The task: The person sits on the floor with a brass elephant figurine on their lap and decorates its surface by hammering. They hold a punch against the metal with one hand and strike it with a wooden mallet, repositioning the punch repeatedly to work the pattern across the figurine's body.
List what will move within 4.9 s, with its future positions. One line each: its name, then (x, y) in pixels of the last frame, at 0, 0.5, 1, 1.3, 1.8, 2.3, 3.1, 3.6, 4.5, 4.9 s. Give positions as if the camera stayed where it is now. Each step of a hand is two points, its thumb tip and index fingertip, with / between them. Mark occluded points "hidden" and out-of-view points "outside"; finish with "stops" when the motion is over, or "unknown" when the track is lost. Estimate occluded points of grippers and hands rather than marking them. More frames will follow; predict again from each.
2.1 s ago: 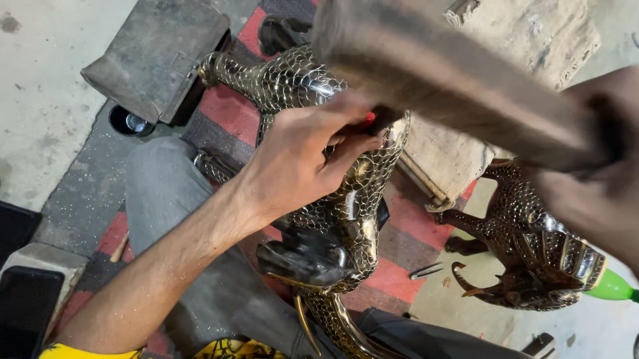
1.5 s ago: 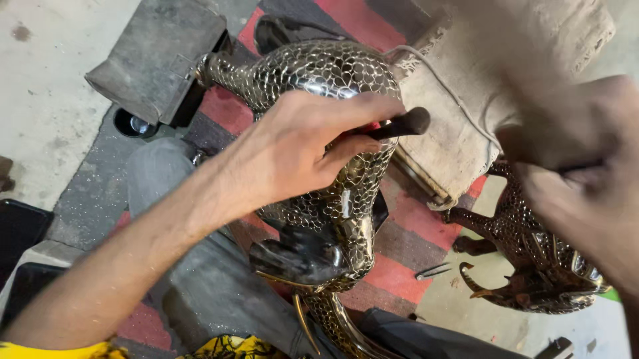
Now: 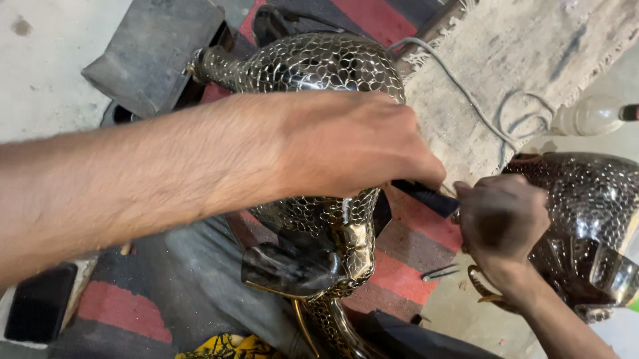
dark wooden mallet stick: (496, 221) (551, 212) (568, 95) (482, 126) (538, 234) (527, 117) (339, 60) (344, 101) (560, 131) (569, 104)
dark metal punch: (424, 197) (389, 173) (376, 124) (389, 132) (387, 182) (375, 138) (298, 129) (295, 149) (395, 149) (331, 115)
left hand: (387, 155)/(420, 171) (333, 153)/(392, 150) (352, 149)/(367, 113) (366, 149)/(396, 121) (344, 148)/(393, 167) (350, 149)/(390, 123) (323, 144)/(311, 124) (332, 146)/(331, 118) (355, 154)/(408, 132) (338, 142)/(341, 96)
right hand: (462, 189)/(472, 199) (472, 182)/(487, 178) (488, 173)/(507, 171) (478, 167)/(502, 164) (435, 172)/(461, 171) (433, 178)/(445, 178) (485, 140)/(477, 87) (474, 126)/(453, 87) (473, 169)/(499, 153) (480, 178)/(494, 166)

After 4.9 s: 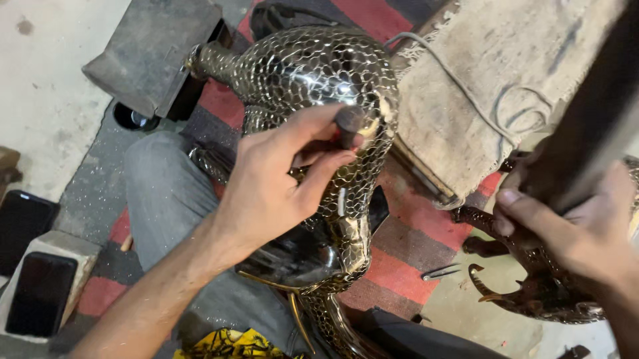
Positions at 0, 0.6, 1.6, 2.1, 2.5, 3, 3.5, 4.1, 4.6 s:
dark wooden mallet stick: (589, 115) (387, 92) (398, 108) (492, 92) (448, 108) stops
dark metal punch: (347, 128) (349, 139) (355, 150) (269, 195) (334, 265) (383, 162) (384, 95) (360, 89) (363, 90)
large brass elephant figurine: (318, 165) (318, 165) (318, 165) (318, 165) (318, 165) (317, 148) (319, 141) (318, 135) (316, 134)
left hand: (353, 155)/(358, 108) (343, 161)/(344, 131) (350, 166)/(366, 128) (296, 196)/(296, 163) (331, 270)/(340, 247) (311, 274)/(307, 240) (297, 263)/(291, 241) (300, 252)/(295, 238) (293, 257)/(292, 237)
right hand: (497, 191)/(512, 178) (512, 144)/(505, 100) (506, 164)/(527, 118) (455, 171)/(490, 155) (378, 279)/(388, 208) (380, 181)/(394, 162) (346, 111)/(357, 93) (318, 92)/(322, 74) (324, 109)/(318, 80)

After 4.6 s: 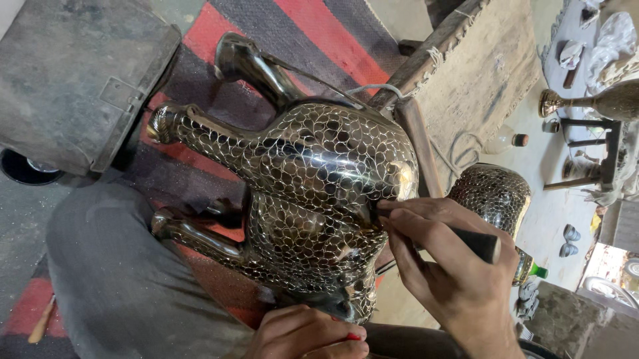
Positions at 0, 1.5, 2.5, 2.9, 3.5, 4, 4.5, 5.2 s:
dark wooden mallet stick: (422, 152) (422, 152) (422, 152) (422, 152) (424, 146) (555, 204) (563, 133) (334, 137)
dark metal punch: (444, 231) (442, 266) (384, 353) (351, 282) (424, 160) (444, 170) (419, 171) (332, 192)
large brass elephant figurine: (321, 199) (323, 198) (345, 210) stops
left hand: (357, 357)/(358, 342) (354, 356)/(354, 341) outside/(369, 337) (364, 288)/(374, 264) (414, 184)/(431, 135) (417, 198)/(452, 154) (397, 199)/(425, 155) (363, 205)/(345, 181)
right hand: (390, 229)/(396, 214) (385, 242)/(400, 237) (366, 350)/(383, 329) (416, 274)/(442, 246) (442, 184)/(448, 165) (504, 199)/(502, 207) (522, 166)/(524, 162) (495, 127)/(478, 85)

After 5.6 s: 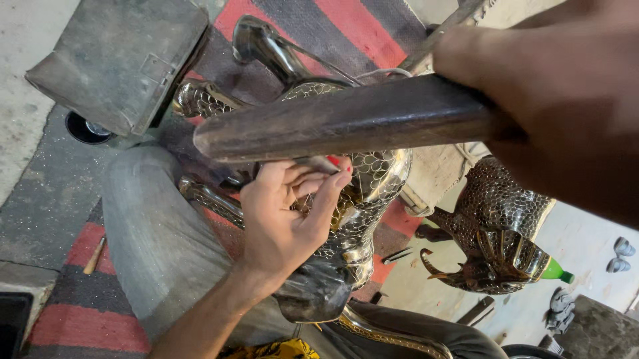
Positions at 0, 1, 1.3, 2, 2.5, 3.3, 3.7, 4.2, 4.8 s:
dark wooden mallet stick: (354, 120) (592, 148) (589, 142) (510, 234) (583, 157) (501, 130) (571, 200) (484, 229) (559, 194)
dark metal punch: (318, 165) (393, 135) (397, 138) (428, 189) (387, 140) (406, 143) (422, 188) (412, 220) (419, 177)
left hand: (341, 176)/(330, 157) (381, 164)/(397, 113) (385, 167)/(403, 122) (383, 172)/(445, 169) (376, 171)/(387, 122) (386, 175)/(401, 129) (386, 192)/(436, 174) (381, 193)/(437, 200) (385, 198)/(429, 168)
right hand: (483, 129)/(459, 94) (549, 169)/(553, 170) (536, 173)/(538, 166) (482, 217)/(498, 214) (511, 199)/(522, 180) (518, 183)/(523, 168) (491, 222)/(512, 210) (456, 249)/(473, 249) (495, 239)/(510, 230)

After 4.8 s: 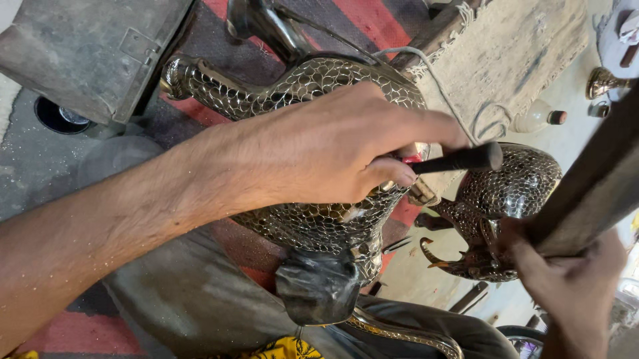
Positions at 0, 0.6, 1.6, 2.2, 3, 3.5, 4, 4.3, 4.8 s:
dark wooden mallet stick: (591, 179) (519, 133) (400, 73) outside outside (629, 169) (576, 244) (556, 303) (560, 242)
dark metal punch: (454, 162) (439, 174) (368, 144) (396, 124) (413, 138) (446, 167) (451, 205) (440, 239) (453, 199)
left hand: (412, 186)/(467, 150) (409, 191)/(459, 157) (370, 169)/(376, 136) (392, 161)/(395, 106) (401, 172)/(415, 118) (422, 194)/(460, 144) (407, 193)/(465, 192) (412, 192)/(470, 228) (406, 184)/(471, 192)
right hand: (515, 230)/(531, 220) (540, 200)/(552, 198) (558, 153)/(563, 113) (559, 126)/(571, 89) (554, 139)/(564, 134) (559, 186)/(564, 196) (514, 236)/(524, 230) (495, 247)/(501, 251) (453, 242)/(462, 245)

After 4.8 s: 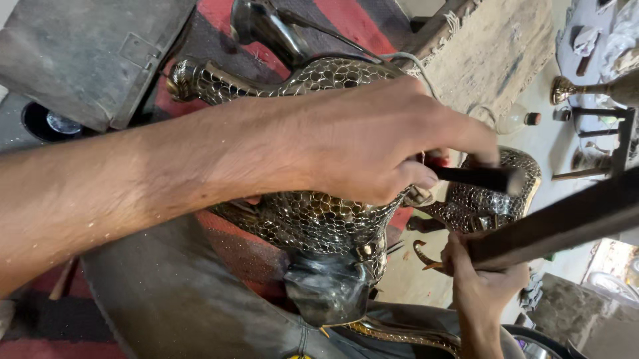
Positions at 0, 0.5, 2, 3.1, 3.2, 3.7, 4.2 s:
dark wooden mallet stick: (559, 224) (562, 238) (520, 46) (620, 189) (545, 146) (601, 234) (581, 286)
dark metal punch: (471, 177) (462, 197) (403, 131) (448, 155) (449, 165) (453, 200) (444, 221)
left hand: (423, 167)/(489, 168) (412, 191)/(478, 190) (388, 155)/(406, 119) (417, 174)/(466, 133) (413, 175)/(471, 143) (400, 175)/(472, 186) (388, 183)/(468, 203)
right hand: (456, 233)/(466, 236) (480, 228)/(494, 230) (550, 132)/(542, 114) (549, 213)/(551, 211) (546, 216)/(543, 212) (522, 232)/(534, 238) (487, 224)/(494, 232)

